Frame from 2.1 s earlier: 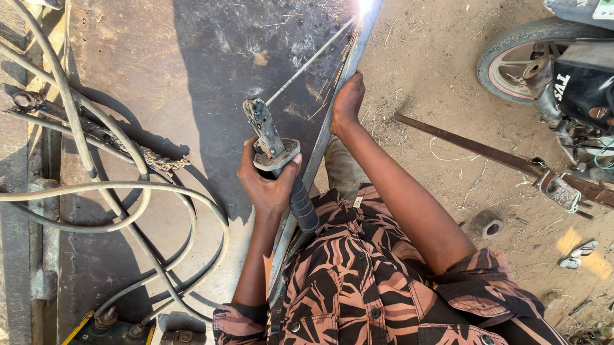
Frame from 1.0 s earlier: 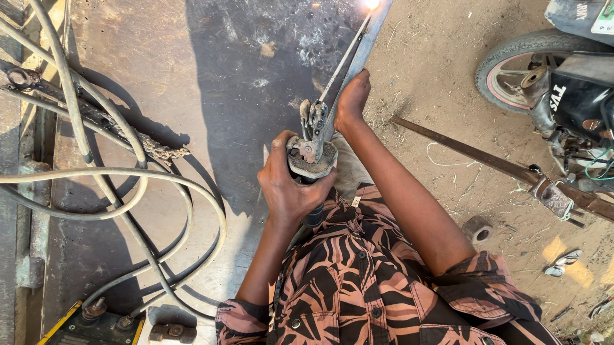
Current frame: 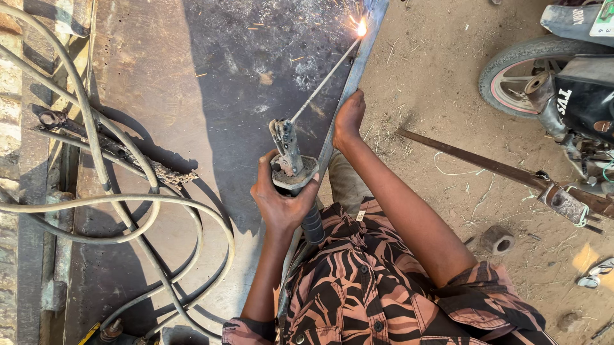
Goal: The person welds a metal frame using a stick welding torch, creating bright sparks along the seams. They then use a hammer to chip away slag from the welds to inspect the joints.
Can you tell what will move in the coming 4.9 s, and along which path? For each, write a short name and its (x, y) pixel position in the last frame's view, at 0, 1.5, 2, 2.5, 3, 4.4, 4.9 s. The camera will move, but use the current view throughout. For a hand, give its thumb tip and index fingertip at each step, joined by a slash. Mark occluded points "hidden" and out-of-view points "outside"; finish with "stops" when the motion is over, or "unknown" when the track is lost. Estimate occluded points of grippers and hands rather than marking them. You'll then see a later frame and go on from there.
stick welding electrode holder with rod: (294, 172) (276, 170) (266, 165) (265, 163) (256, 186) (262, 188) (265, 196)
left hand: (313, 175)/(285, 151) (295, 171)/(276, 154) (281, 165)/(274, 150) (281, 164)/(274, 151) (274, 188)/(260, 172) (280, 192)/(268, 176) (285, 196)/(258, 174)

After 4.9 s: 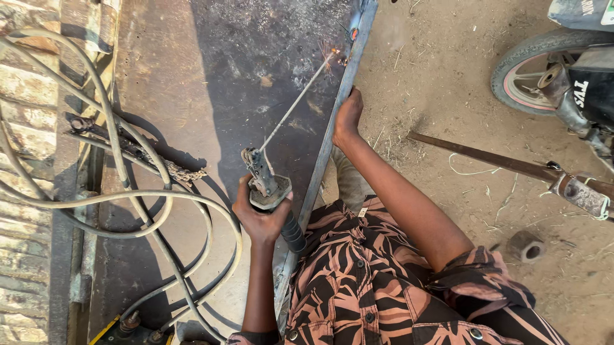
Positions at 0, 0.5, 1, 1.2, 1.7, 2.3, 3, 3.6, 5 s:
right hand: (355, 80)/(336, 79) (349, 88)/(315, 81) (353, 96)/(326, 99) (354, 92)/(322, 91) (354, 91)/(320, 92) (353, 91)/(322, 93) (352, 95)/(324, 96) (349, 95)/(323, 98) (352, 95)/(332, 99)

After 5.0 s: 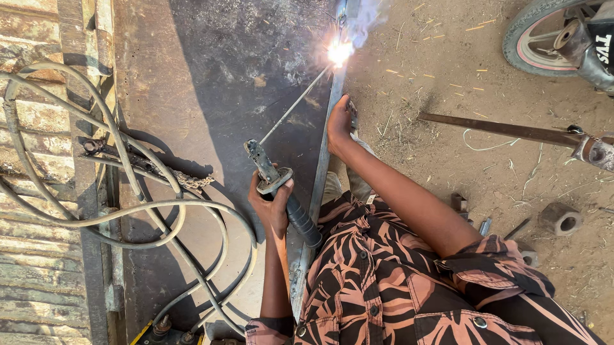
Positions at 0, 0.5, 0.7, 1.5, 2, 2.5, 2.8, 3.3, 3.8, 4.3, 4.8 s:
stick welding electrode holder with rod: (274, 181) (273, 180) (265, 180) (246, 171) (240, 174) (245, 182) (263, 181) (274, 179) stops
left hand: (290, 181)/(277, 166) (287, 181)/(275, 166) (279, 181)/(270, 166) (245, 153)/(239, 145) (244, 153)/(236, 146) (254, 174)/(243, 162) (275, 181)/(262, 170) (290, 179)/(278, 169) stops
right hand: (350, 84)/(332, 90) (345, 89)/(323, 97) (343, 83)/(334, 95) (330, 90)/(312, 106) (329, 91)/(311, 111) (331, 88)/(313, 109) (339, 89)/(323, 106) (342, 90)/(324, 106) (339, 90)/(323, 110) (340, 89)/(325, 103) (340, 88)/(333, 98)

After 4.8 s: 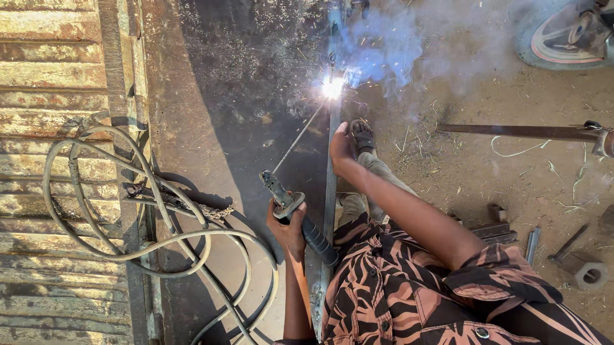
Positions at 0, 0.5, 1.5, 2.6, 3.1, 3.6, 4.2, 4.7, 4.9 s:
stick welding electrode holder with rod: (289, 205) (290, 204) (295, 204) (265, 235) (287, 315) (274, 276) (303, 217) (311, 212) (309, 211)
left hand: (302, 205)/(290, 193) (303, 204)/(292, 193) (309, 203)/(295, 193) (276, 231)/(261, 217) (282, 333)/(291, 292) (272, 280)/(286, 256) (313, 216)/(308, 209) (320, 211)/(317, 205) (318, 211)/(313, 204)
right hand: (345, 113)/(342, 123) (345, 114)/(334, 130) (350, 110)/(336, 121) (343, 110)/(323, 118) (338, 105)/(326, 112) (335, 148)/(332, 151) (344, 149)/(354, 152) (349, 148)/(363, 154) (348, 148)/(362, 155)

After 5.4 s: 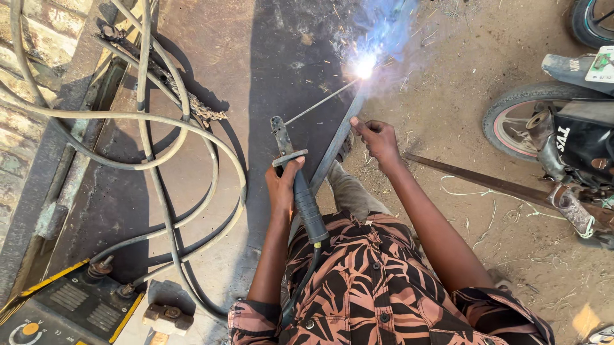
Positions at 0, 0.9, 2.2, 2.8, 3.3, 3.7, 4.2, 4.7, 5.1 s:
stick welding electrode holder with rod: (290, 158) (304, 168) (302, 164) stops
left hand: (300, 160)/(299, 157) (321, 172)/(306, 157) (319, 168)/(302, 154) stops

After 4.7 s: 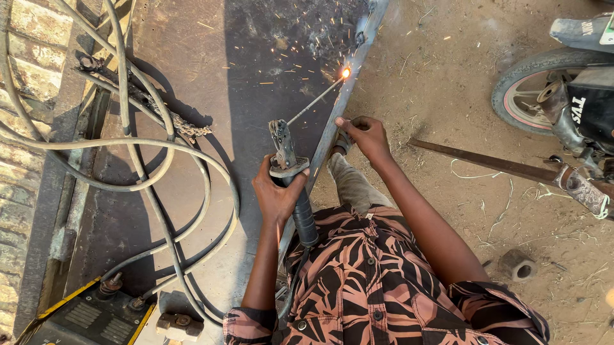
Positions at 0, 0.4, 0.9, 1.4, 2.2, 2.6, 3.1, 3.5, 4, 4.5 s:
stick welding electrode holder with rod: (289, 168) (289, 167) (287, 167) (287, 166) (277, 170) (271, 190) (278, 191) stops
left hand: (306, 171)/(290, 159) (306, 171)/(290, 158) (305, 171)/(289, 157) (304, 169)/(289, 156) (293, 172)/(277, 158) (286, 193)/(271, 176) (294, 196)/(276, 175) (294, 193)/(276, 172) stops
right hand: (337, 122)/(345, 130) (337, 121)/(344, 130) (336, 121)/(342, 127) (335, 122)/(344, 128) (334, 125)/(346, 138) (321, 168)/(332, 162) (325, 166)/(332, 168) stops

